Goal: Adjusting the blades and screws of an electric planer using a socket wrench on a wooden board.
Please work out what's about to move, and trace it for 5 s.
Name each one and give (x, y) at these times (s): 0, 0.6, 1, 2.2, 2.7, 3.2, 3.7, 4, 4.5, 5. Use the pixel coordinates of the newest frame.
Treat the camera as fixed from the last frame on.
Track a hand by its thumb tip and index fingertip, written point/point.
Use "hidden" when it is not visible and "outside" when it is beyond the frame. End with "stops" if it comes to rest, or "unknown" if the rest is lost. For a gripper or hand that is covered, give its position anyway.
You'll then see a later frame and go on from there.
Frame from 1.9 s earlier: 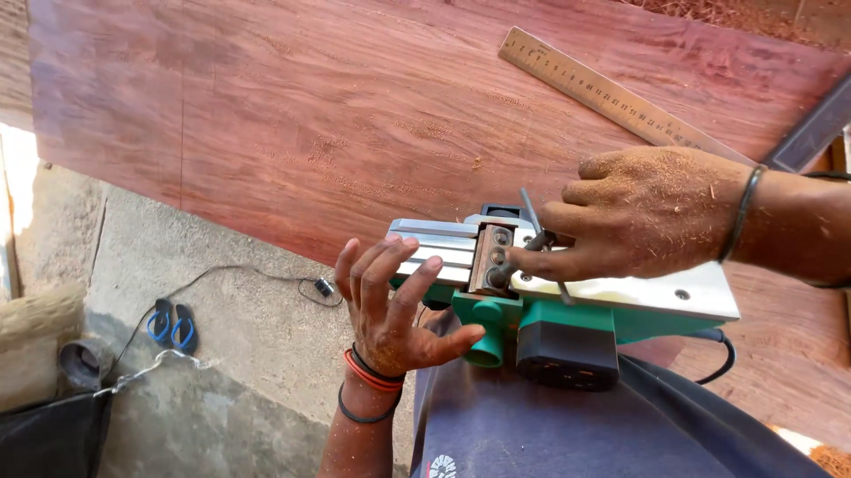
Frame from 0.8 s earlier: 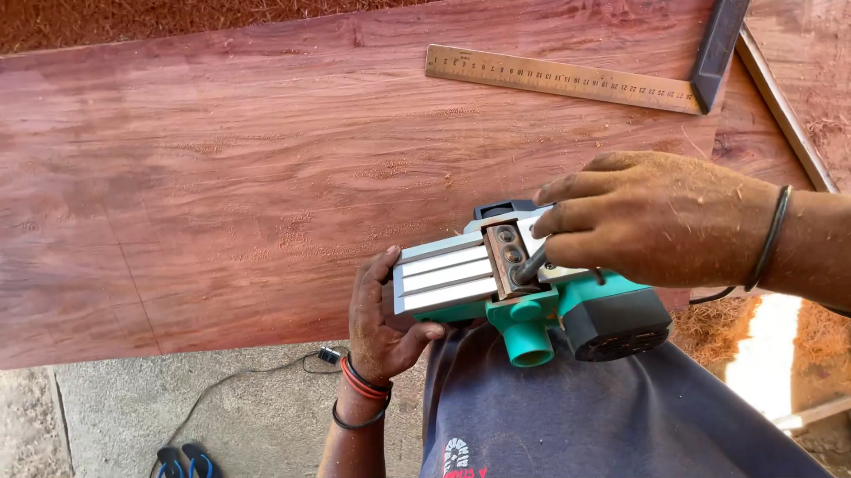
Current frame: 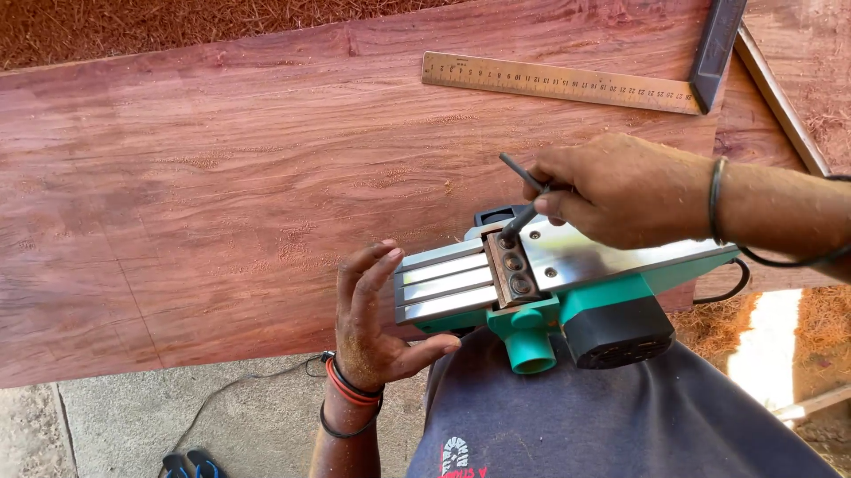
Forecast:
T-handle socket wrench: (532, 206) (530, 216) (540, 196) (569, 150) (553, 156) stops
left hand: (461, 346)/(398, 251) (445, 343)/(380, 246) (445, 342)/(383, 245) (449, 337)/(387, 244) (444, 338)/(389, 241) (448, 335)/(391, 243) (448, 333)/(394, 243) (450, 332)/(394, 243) (448, 332)/(396, 241) (441, 325)/(391, 238)
right hand: (541, 207)/(541, 198) (533, 224)/(519, 217) (551, 204)/(539, 195) (586, 147)/(582, 126) (526, 237)/(532, 219) (521, 257)/(534, 247) (520, 255)/(528, 248) (513, 256)/(530, 242) (515, 252)/(532, 241) (517, 248)/(532, 240)

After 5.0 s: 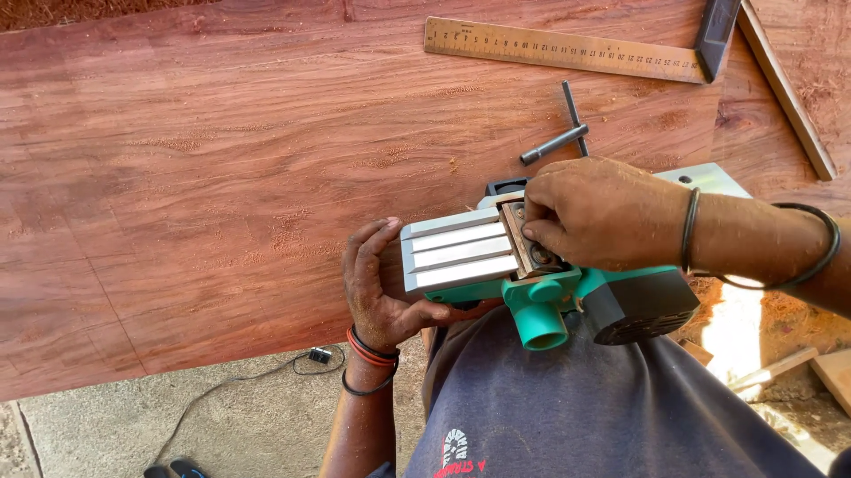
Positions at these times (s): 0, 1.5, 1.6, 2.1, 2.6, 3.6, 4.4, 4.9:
green electric planer: (569, 263) (606, 261) (606, 261) (574, 256) (586, 264) stops
T-handle socket wrench: (565, 135) (594, 144) (594, 158) (564, 200) (570, 204) (570, 212) (583, 210) (580, 209)
left hand: (454, 313)/(397, 224) (546, 213)/(516, 208) (515, 207)/(481, 188) (470, 315)/(416, 220) (442, 301)/(397, 216) (439, 299)/(398, 214) (446, 294)/(405, 207) (417, 255)/(387, 201)
right hand: (531, 231)/(543, 224) (604, 155)/(597, 136) (611, 167)/(605, 149) (574, 207)/(562, 182) (617, 215)/(569, 207) (602, 211)/(578, 181) (609, 221)/(589, 217) (604, 219)/(581, 189)

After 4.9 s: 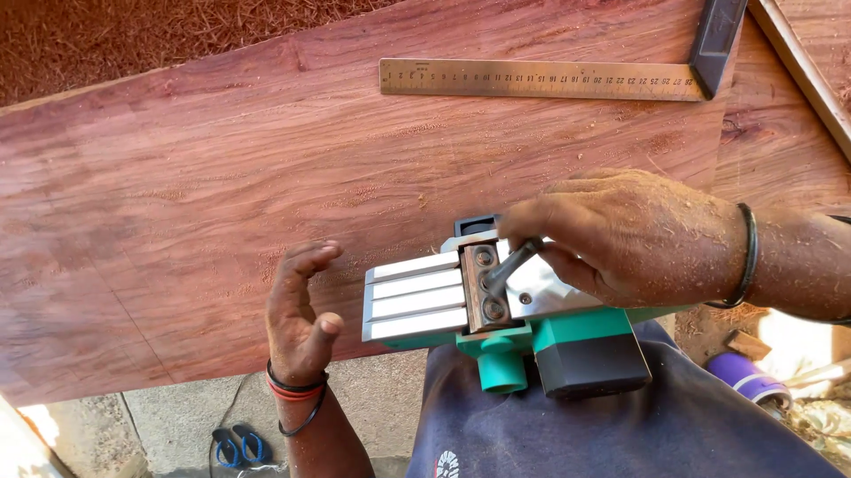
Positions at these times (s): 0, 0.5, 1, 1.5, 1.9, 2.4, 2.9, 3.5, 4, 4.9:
T-handle socket wrench: (519, 259) (509, 268) (512, 276) (501, 291) (536, 232) (523, 231) (528, 240) (528, 296) (546, 138) (552, 123)
left hand: (335, 320)/(332, 251) (312, 286)/(310, 255) (318, 285)/(313, 254) (318, 284)/(312, 254) (314, 284)/(312, 255) (319, 278)/(312, 256) (321, 277)/(312, 257) (319, 275)/(308, 256) (313, 278)/(307, 257) (295, 282)/(293, 259)
right hand: (543, 271)/(518, 238) (568, 289)/(543, 263) (560, 281)/(547, 268) (557, 304)/(502, 263) (559, 224)/(541, 209) (520, 236)/(500, 204) (517, 251)/(505, 216) (538, 306)/(519, 271) (549, 140)/(550, 107) (488, 294)/(495, 274)

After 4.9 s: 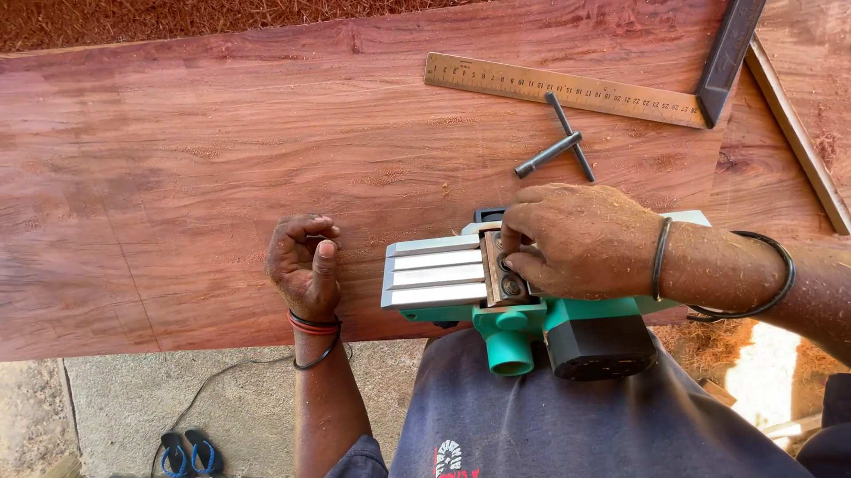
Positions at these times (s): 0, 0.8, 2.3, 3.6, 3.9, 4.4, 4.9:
green electric planer: (552, 285) (552, 285) (602, 278) (592, 277) stops
left hand: (326, 242)/(322, 225) (316, 237)/(310, 226) (559, 258)/(537, 252) (543, 254)/(518, 253) (551, 257)/(540, 247) (552, 259)/(548, 248) (549, 255)/(533, 245)
right hand: (511, 263)/(517, 249) (524, 261)/(517, 252) (785, 259)/(742, 207) (753, 256)/(721, 217) (753, 256)/(720, 218) (752, 254)/(722, 215) (743, 253)/(718, 214)

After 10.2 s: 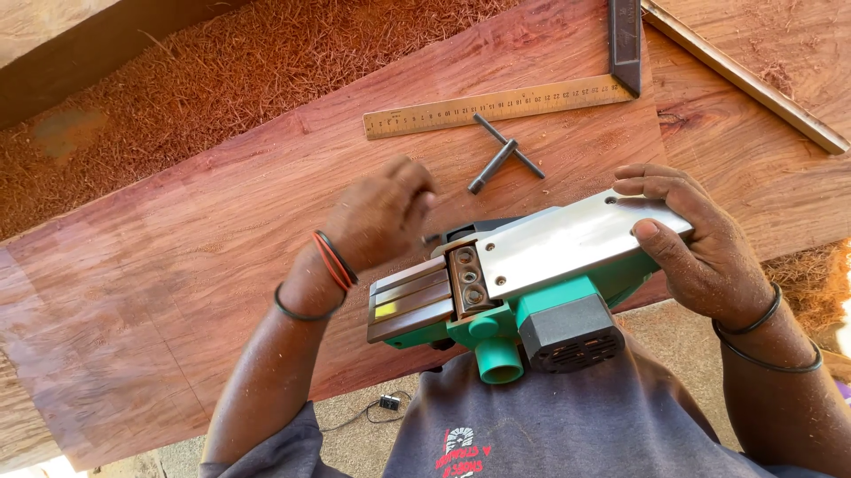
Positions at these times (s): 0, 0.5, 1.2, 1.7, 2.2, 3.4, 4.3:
green electric planer: (532, 279) (533, 277) (598, 291) (603, 274) (531, 296) (482, 303) (506, 292)
small black bolt: (428, 239) (419, 250) (408, 264) (389, 262) (344, 186) stops
left hand: (432, 202)/(428, 199) (376, 251)/(372, 235) (404, 316)/(379, 279) (395, 269)/(390, 258) (348, 192)/(340, 184) (379, 331)/(356, 272) (462, 330)/(441, 252)
right hand: (635, 226)/(620, 194) (638, 219)/(621, 181) (727, 257)/(688, 226) (758, 262)/(718, 232) (669, 231)/(630, 206) (487, 354)/(464, 307) (533, 326)/(509, 252)

